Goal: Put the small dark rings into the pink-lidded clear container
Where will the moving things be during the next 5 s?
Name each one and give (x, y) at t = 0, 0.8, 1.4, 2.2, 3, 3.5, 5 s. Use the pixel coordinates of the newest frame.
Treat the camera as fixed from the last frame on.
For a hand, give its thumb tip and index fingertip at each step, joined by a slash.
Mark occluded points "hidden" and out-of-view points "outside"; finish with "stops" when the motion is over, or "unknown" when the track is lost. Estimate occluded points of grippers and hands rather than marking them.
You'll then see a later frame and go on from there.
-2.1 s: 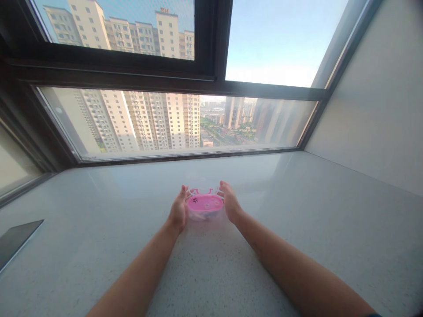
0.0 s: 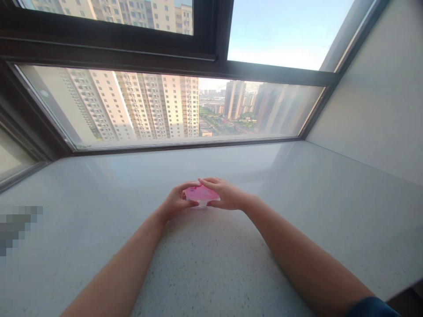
pink-lidded clear container: (202, 195) (197, 197) (198, 196) (219, 177) (244, 171) stops
left hand: (200, 204)/(201, 186) (201, 203)/(204, 184) (201, 203)/(204, 185) (195, 196)/(186, 173) (194, 194)/(192, 200) (177, 207)/(167, 217) (182, 212)/(169, 220)
right hand: (209, 205)/(199, 180) (196, 211)/(197, 178) (201, 203)/(197, 180) (218, 183)/(219, 169) (235, 173)/(240, 160) (199, 204)/(208, 207) (201, 202)/(212, 209)

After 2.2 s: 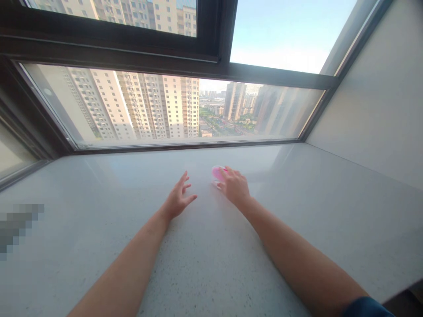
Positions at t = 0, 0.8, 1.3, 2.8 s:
pink-lidded clear container: (220, 177) (245, 172) stops
left hand: (196, 196)/(188, 173) (195, 194)/(193, 200) (178, 207)/(169, 216) (183, 212)/(170, 219)
right hand: (219, 184)/(221, 169) (236, 174)/(241, 161) (200, 204)/(210, 207) (203, 203)/(213, 209)

